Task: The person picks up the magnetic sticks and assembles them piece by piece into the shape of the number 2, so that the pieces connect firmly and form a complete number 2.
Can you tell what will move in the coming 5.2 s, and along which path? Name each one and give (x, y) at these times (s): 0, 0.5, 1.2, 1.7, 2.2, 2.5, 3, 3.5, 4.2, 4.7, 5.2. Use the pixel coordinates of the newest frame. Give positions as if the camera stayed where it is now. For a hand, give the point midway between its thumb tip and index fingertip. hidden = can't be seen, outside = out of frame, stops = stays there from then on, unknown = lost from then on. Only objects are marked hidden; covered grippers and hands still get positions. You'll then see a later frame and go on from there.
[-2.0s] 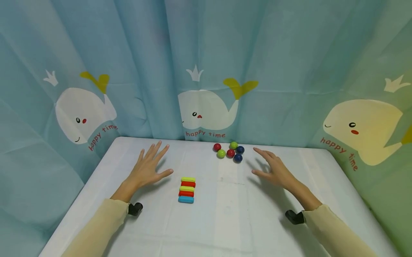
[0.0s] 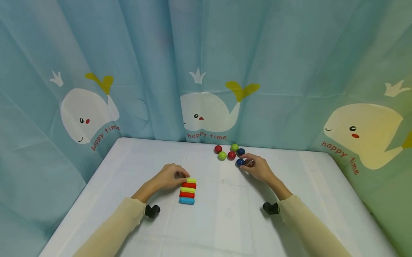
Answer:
yellow magnetic stick: (189, 181) (190, 180) (192, 177) (201, 173) (216, 172) (223, 173) (227, 172) (230, 173) stops
dark blue magnetic ball: (240, 163) (241, 164) (242, 168) (242, 172) (241, 174) stops
left hand: (196, 179) (198, 179) (200, 178) (210, 174) (224, 172) (231, 174) (235, 173) (239, 174) (238, 174) (236, 159) (232, 153)
right hand: (248, 163) (249, 164) (249, 168) (249, 172) (248, 174) stops

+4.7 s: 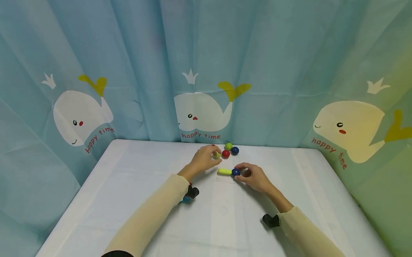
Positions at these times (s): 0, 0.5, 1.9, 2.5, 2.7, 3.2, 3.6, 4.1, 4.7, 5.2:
yellow magnetic stick: (225, 172) (225, 172) (225, 171) (225, 171) (225, 171) (225, 171) (225, 172) (225, 172) (221, 171) (207, 168)
dark blue magnetic ball: (236, 173) (236, 172) (236, 172) (236, 172) (236, 172) (236, 172) (235, 172) (236, 172) (231, 172) (218, 168)
green magnetic ball: (216, 155) (217, 154) (215, 158) (211, 165) (210, 166) (213, 169) (214, 169) (214, 170) (211, 169) (197, 167)
left hand: (230, 158) (226, 152) (224, 159) (220, 166) (219, 167) (221, 169) (222, 170) (222, 170) (219, 169) (206, 167)
right hand: (243, 173) (243, 173) (243, 173) (243, 173) (243, 173) (243, 173) (242, 173) (242, 173) (239, 172) (226, 169)

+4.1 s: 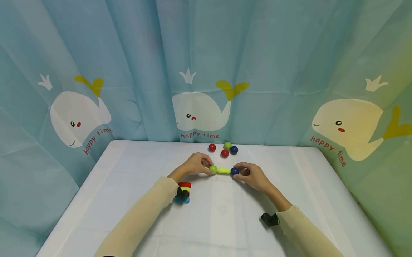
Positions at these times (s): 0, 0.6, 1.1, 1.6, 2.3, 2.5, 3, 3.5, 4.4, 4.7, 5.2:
yellow magnetic stick: (224, 171) (220, 170) (206, 168) (193, 163) (187, 158) stops
dark blue magnetic ball: (235, 171) (230, 171) (217, 168) (203, 163) (197, 157) stops
green magnetic ball: (213, 169) (209, 169) (196, 167) (182, 163) (177, 157) stops
left hand: (221, 170) (218, 169) (204, 166) (191, 163) (186, 156) stops
right hand: (241, 172) (238, 172) (225, 169) (210, 163) (205, 157) (204, 157) (205, 157) (196, 166) (189, 183) stops

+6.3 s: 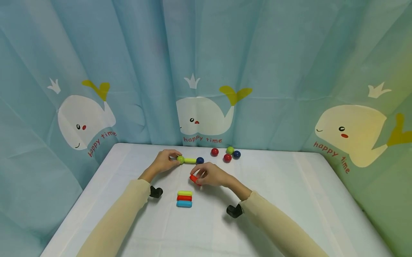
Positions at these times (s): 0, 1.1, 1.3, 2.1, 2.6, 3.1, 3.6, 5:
red magnetic stick: (195, 179) (206, 171) (205, 169) (203, 169) stops
right hand: (201, 179) (214, 168) (213, 167) (211, 165) (209, 165) (208, 166) (207, 167) (244, 154)

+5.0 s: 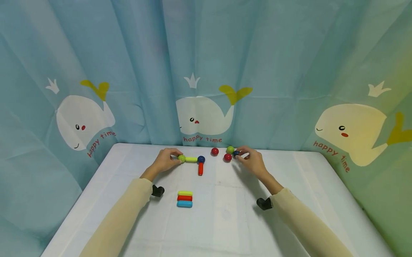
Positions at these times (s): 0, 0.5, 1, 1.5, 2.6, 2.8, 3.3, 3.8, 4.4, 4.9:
dark blue magnetic ball: (236, 153) (237, 154) (237, 153) (237, 154) (234, 161) (230, 163) (216, 169) (206, 174) stops
left hand: (190, 158) (190, 158) (190, 158) (190, 158) (190, 158) (190, 158) (190, 158) (190, 158) (191, 158) (200, 159)
right hand: (244, 154) (246, 153) (245, 153) (245, 153) (242, 161) (238, 163) (225, 170) (214, 175) stops

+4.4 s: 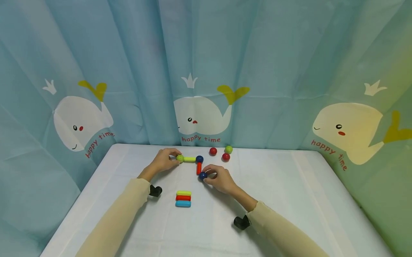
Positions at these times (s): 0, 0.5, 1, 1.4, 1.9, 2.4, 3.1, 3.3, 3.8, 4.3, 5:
left hand: (189, 158) (198, 159) (207, 167) (208, 169) stops

